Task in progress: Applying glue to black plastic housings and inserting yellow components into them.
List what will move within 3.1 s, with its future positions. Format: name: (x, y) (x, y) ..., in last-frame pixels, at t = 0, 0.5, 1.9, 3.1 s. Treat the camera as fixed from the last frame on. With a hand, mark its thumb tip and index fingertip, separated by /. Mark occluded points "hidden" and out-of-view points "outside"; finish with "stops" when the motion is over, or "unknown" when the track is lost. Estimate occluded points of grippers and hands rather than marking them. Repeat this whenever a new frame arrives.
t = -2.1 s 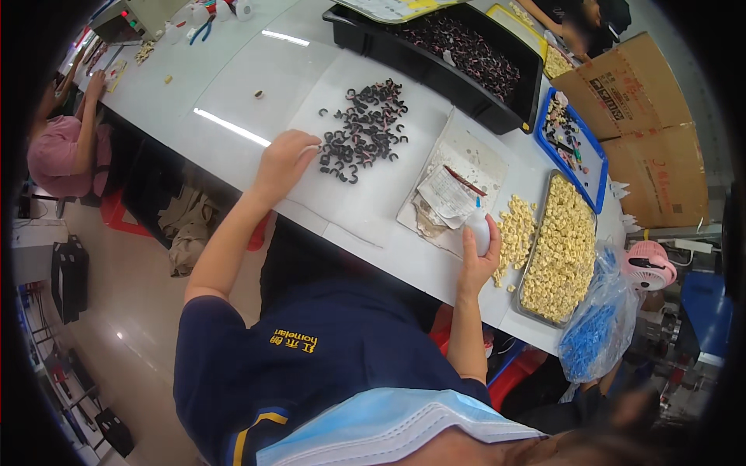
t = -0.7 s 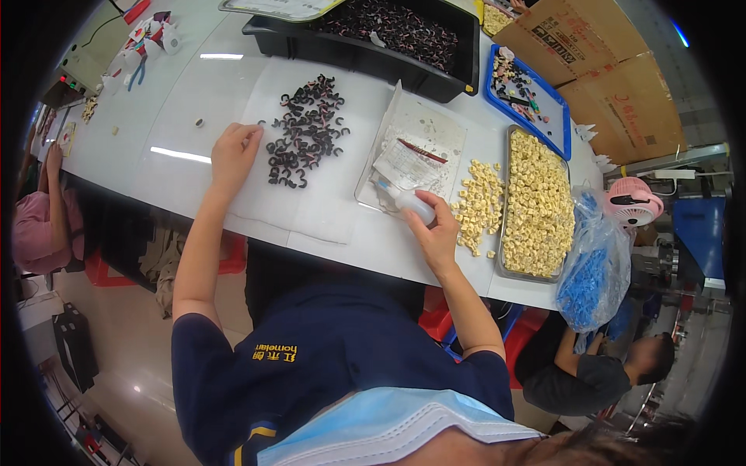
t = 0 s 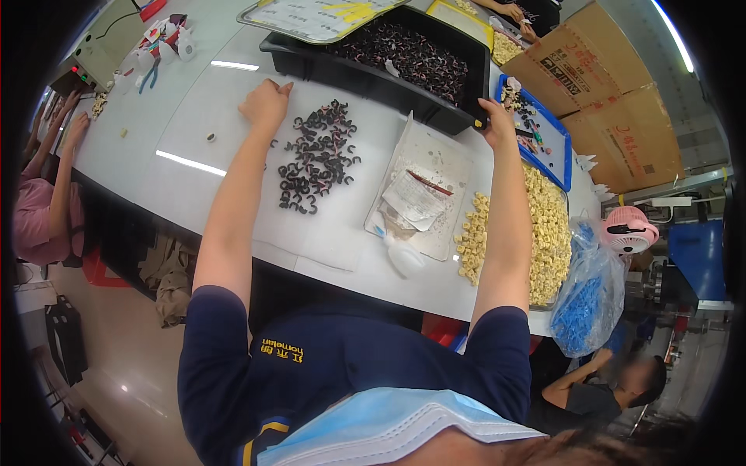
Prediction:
white glue bottle with blue nozzle: (403, 256) (403, 256) (423, 226) (436, 247)
large black plastic bin of parts: (390, 64) (383, 63) (412, 112) (412, 112)
left hand: (286, 84)/(274, 90) (272, 83)/(263, 90) (328, 212)/(324, 183) (360, 259)/(364, 242)
right hand: (479, 99)/(483, 98) (465, 100)/(474, 90) (419, 237)/(429, 220) (435, 253)/(441, 236)

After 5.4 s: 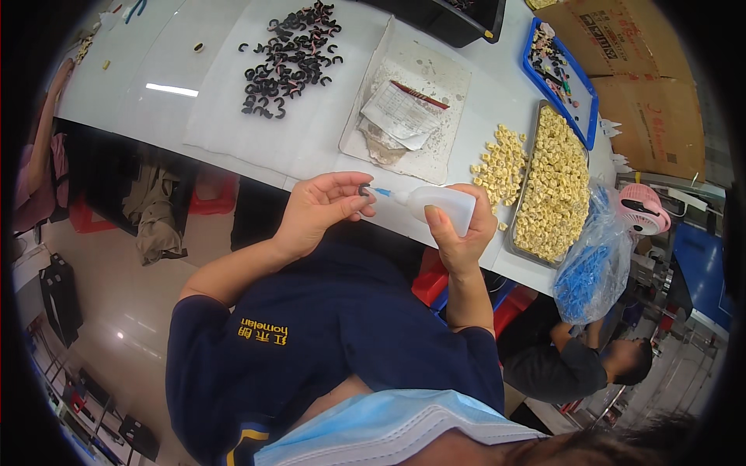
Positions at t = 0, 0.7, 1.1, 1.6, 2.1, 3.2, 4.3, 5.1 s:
white glue bottle with blue nozzle: (441, 206) (442, 205) (441, 203) (441, 204) (443, 212) (439, 212) (442, 204) (457, 160)
right hand: (424, 208)/(447, 191) (426, 204)/(449, 189) (425, 204)/(448, 187) (426, 204)/(448, 189) (428, 211)/(450, 194) (423, 210)/(445, 195) (432, 203)/(448, 188) (491, 154)/(496, 147)

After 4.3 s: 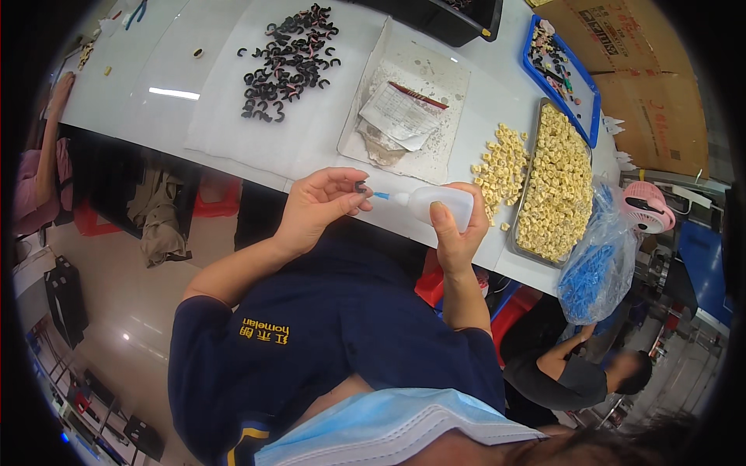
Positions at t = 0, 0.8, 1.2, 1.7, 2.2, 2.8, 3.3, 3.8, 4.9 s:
white glue bottle with blue nozzle: (438, 205) (448, 156) stops
black C-shaped plastic housing: (360, 186) (367, 190) (374, 198) (386, 203) (389, 212) (390, 234) (396, 228) (389, 218) hidden
small yellow component: hidden hidden hidden (407, 207) (396, 215) (392, 238) (401, 229) (391, 215) hidden
left hand: (356, 198)/(363, 176) (355, 198)/(359, 177) (360, 203)/(365, 181) (375, 205)/(383, 184) (380, 207)/(390, 193) (376, 229)/(385, 220) (380, 220)/(388, 217) (368, 198)/(386, 204) (207, 53)/(204, 45)
right hand: (431, 204)/(447, 189) (492, 154)/(496, 146) (493, 134)/(496, 126) (404, 204)/(410, 178) (394, 207)/(391, 185) (385, 234)/(384, 210) (383, 227)/(391, 209) (389, 215)/(393, 200) (454, 171)/(458, 166)

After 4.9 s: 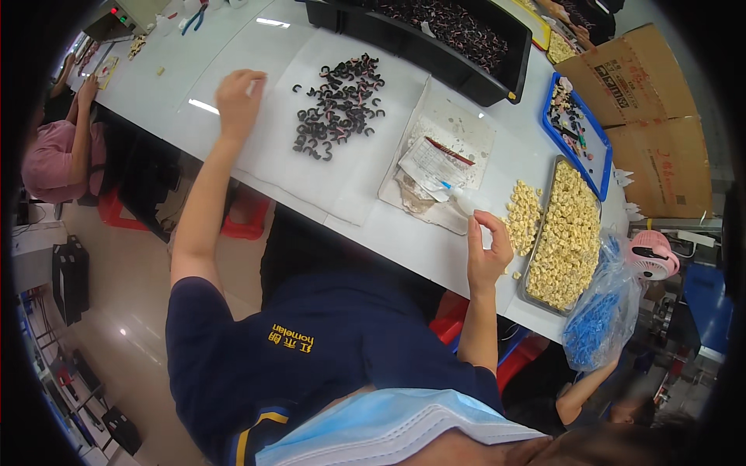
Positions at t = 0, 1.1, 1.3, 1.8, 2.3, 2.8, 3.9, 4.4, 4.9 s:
white glue bottle with blue nozzle: (469, 204) (475, 254) (470, 263) (467, 265) (466, 267) (465, 266) (469, 272) stops
black C-shaped plastic housing: (296, 89) (400, 234) (398, 238) (400, 241) hidden hidden hidden hidden (402, 243)
left hand: (264, 81)/(261, 73) (394, 238)/(401, 224) (393, 246)/(402, 230) (395, 249)/(404, 232) unknown
right hand: (475, 222)/(479, 217) (460, 260)/(477, 245) (459, 266)/(474, 253) stops

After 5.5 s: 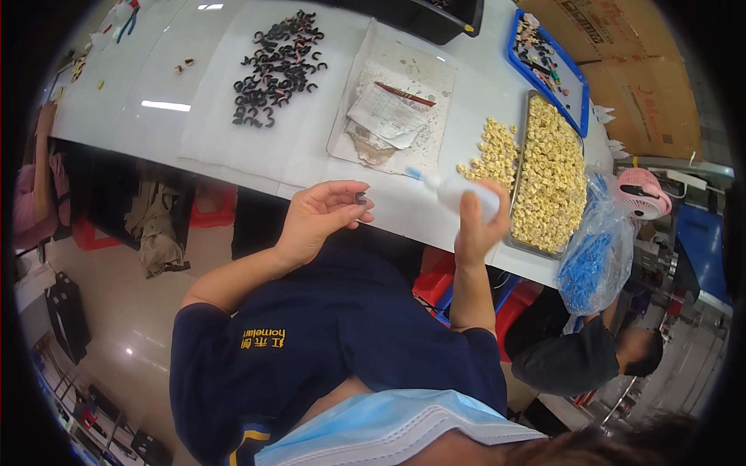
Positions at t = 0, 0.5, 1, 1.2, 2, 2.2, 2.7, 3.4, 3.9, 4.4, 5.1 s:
white glue bottle with blue nozzle: (464, 197) (434, 148) stops
black C-shaped plastic housing: (360, 198) (364, 198) (368, 197) (374, 200) (375, 211) (370, 222) (373, 216) (365, 212) (370, 213) (365, 210) (212, 111)
small yellow component: hidden hidden (428, 166) (397, 188) (377, 205) (373, 225) (376, 221) (362, 216) (370, 209) (365, 206) (212, 112)
right hand: (456, 189)/(472, 181) (480, 149)/(483, 143) (442, 168)/(440, 157) (400, 199)/(406, 186) (379, 212)/(381, 193) (375, 229)/(373, 210) (370, 229)/(377, 207) (366, 226)/(378, 199) (380, 217)/(389, 185) (374, 213)/(383, 181) (406, 186)/(423, 162)

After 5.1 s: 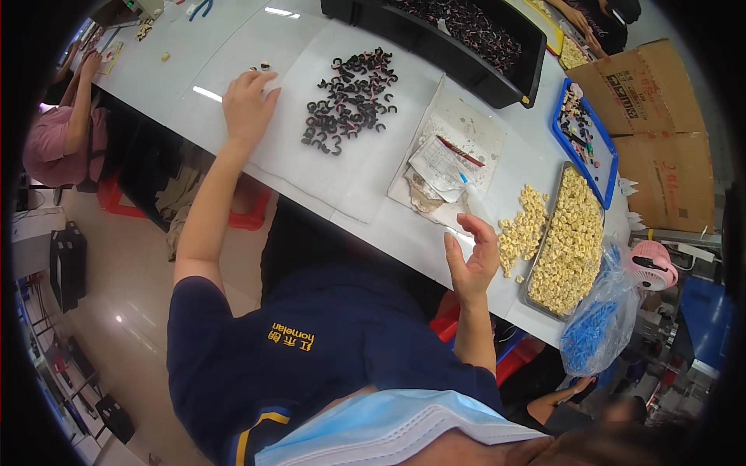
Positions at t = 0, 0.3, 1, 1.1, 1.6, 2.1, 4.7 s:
white glue bottle with blue nozzle: (477, 207) (477, 207) (477, 207) (477, 208) (491, 209) (491, 221) hidden
black C-shaped plastic housing: (284, 124) (245, 86) stops
small yellow component: (282, 124) (243, 89) stops
black C-shaped plastic housing: (323, 84) (328, 81) (325, 77) (322, 79) (313, 80) (415, 240) (414, 245)
left hand: (276, 88)/(274, 78) (323, 86)/(327, 78) (316, 80)/(323, 68) (316, 82)/(322, 70) (311, 79)/(314, 72) (406, 242)/(416, 225) (407, 252)/(413, 235)
right hand: (449, 237)/(468, 219) (459, 233)/(473, 219) (472, 216)/(488, 202) (470, 215)/(487, 200) (480, 212)/(494, 201) (500, 227)/(495, 213) unknown

